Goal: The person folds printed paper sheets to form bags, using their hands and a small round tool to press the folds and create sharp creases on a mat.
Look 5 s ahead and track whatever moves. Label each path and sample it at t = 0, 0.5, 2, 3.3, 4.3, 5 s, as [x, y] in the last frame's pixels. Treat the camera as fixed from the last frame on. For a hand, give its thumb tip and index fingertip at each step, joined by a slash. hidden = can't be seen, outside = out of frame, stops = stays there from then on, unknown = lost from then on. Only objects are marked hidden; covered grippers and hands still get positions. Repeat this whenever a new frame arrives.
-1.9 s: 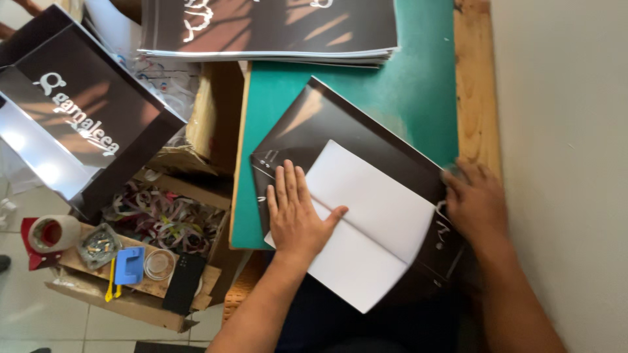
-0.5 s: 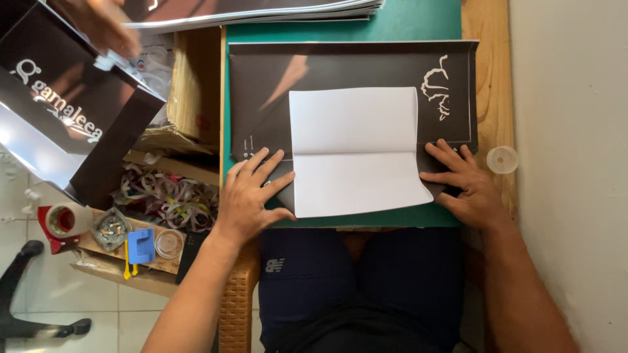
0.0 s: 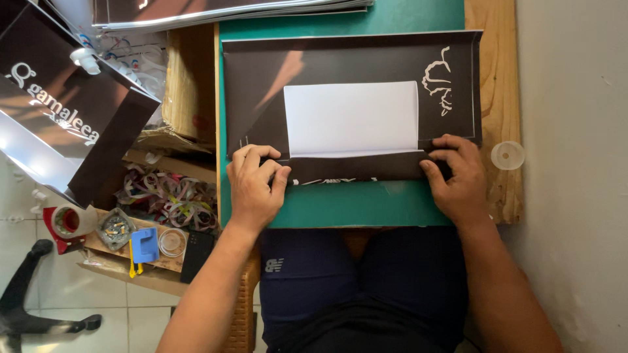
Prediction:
left hand: [289, 169]/[281, 175] [340, 191]/[329, 152] [339, 161]/[325, 124] [331, 179]/[295, 138] [374, 166]/[297, 132] [266, 173]/[208, 143]
right hand: [423, 163]/[431, 158] [364, 182]/[375, 149] [360, 173]/[376, 130] [353, 191]/[364, 148] [379, 166]/[439, 142] [445, 173]/[478, 142]

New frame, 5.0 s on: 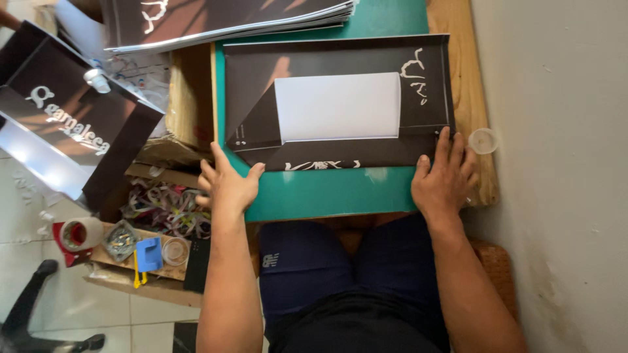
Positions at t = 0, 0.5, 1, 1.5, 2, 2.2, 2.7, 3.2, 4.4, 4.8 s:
brown printed paper bag: [339, 104] [335, 127] [316, 193] [346, 172] [347, 179] [346, 181] [341, 172] [336, 170] [350, 171] [347, 175]
left hand: [262, 168]/[209, 143] [283, 197]/[243, 146] [405, 270]/[394, 241] [266, 192]/[225, 171] [282, 192]/[280, 167] [282, 180]/[281, 172] [315, 173]/[320, 143] [343, 191]/[322, 144] [357, 156]/[297, 115] [278, 168]/[228, 135]
right hand: [422, 159]/[448, 129] [434, 171]/[439, 156] [353, 236]/[362, 191] [423, 174]/[409, 153] [424, 180]/[415, 160] [416, 170]/[417, 164] [386, 153]/[380, 143] [346, 179]/[357, 145] [362, 154]/[406, 122] [426, 151]/[457, 120]

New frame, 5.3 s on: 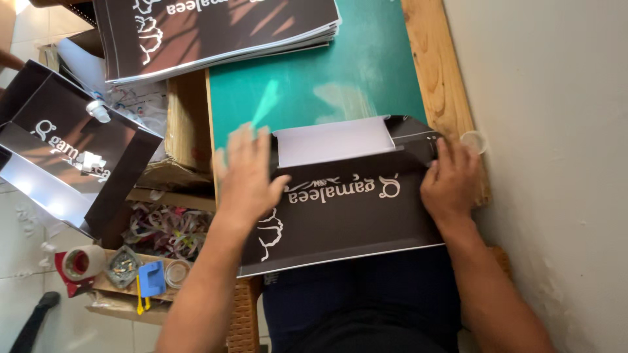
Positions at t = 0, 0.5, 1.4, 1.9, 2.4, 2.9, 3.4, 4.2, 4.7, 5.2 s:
brown printed paper bag: [339, 191] [344, 200] [365, 142] [362, 138] [358, 142] [359, 141] [360, 140] [374, 149] [366, 139] [363, 134]
small round clear plastic tool: [473, 143] [447, 141] [368, 200] [370, 197] [342, 112] [335, 80] [346, 116] [369, 217] [306, 163] [301, 83]
left hand: [286, 181]/[263, 130] [314, 174]/[316, 147] [344, 169]/[329, 123] [341, 164]/[328, 121] [340, 165]/[326, 122] [341, 165]/[328, 123] [341, 163]/[327, 120] [342, 140]/[337, 115] [312, 206]/[289, 188] [317, 212]/[317, 192]
right hand: [439, 163]/[446, 137] [439, 152]/[443, 136] [368, 211]/[358, 197] [366, 208]/[358, 193] [338, 120]/[331, 110] [331, 90]/[325, 80] [343, 128]/[337, 117] [369, 232]/[359, 218] [314, 178]/[299, 166] [303, 90]/[296, 89]

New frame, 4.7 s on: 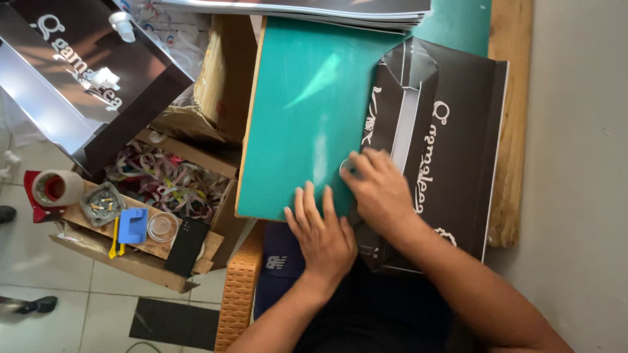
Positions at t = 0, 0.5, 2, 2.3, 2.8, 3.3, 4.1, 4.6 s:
brown printed paper bag: [427, 162] [418, 153] [430, 169] [425, 165] [385, 207] [386, 209] [383, 210] [372, 212]
small round clear plastic tool: [352, 169] [365, 76] [500, 188] [515, 179] stops
left hand: [346, 216]/[327, 191] [346, 222]/[352, 201] [346, 173]/[309, 134] [384, 108]/[362, 71] [356, 144]/[346, 102] [359, 137]/[354, 100] [367, 125]/[364, 91] [378, 129]/[369, 92]
right hand: [357, 187]/[344, 169] [364, 85]/[355, 81] [496, 196]/[501, 183] [502, 175]/[521, 160] [371, 168]/[377, 125] [369, 169]/[379, 128] [366, 172]/[379, 136] [388, 121]/[401, 83]

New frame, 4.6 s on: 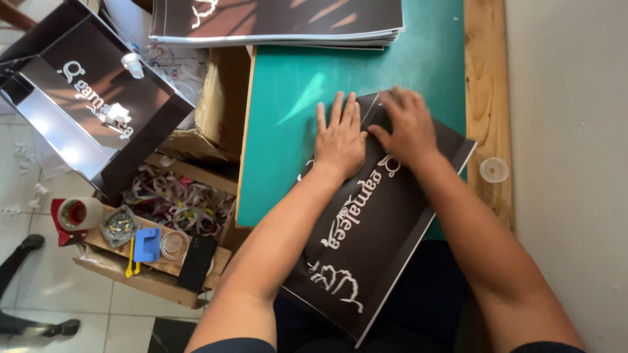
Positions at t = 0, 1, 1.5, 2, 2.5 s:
brown printed paper bag: [365, 211] [336, 221] [343, 218] [333, 217] [333, 216]
left hand: [365, 135]/[355, 102] [361, 136]/[359, 94] [360, 136]/[360, 97] [369, 129]/[364, 113] [366, 128]/[365, 107]
right hand: [373, 127]/[381, 92] [372, 160]/[367, 111] [361, 172]/[365, 124] [459, 147]/[446, 137] [465, 156]/[451, 143]

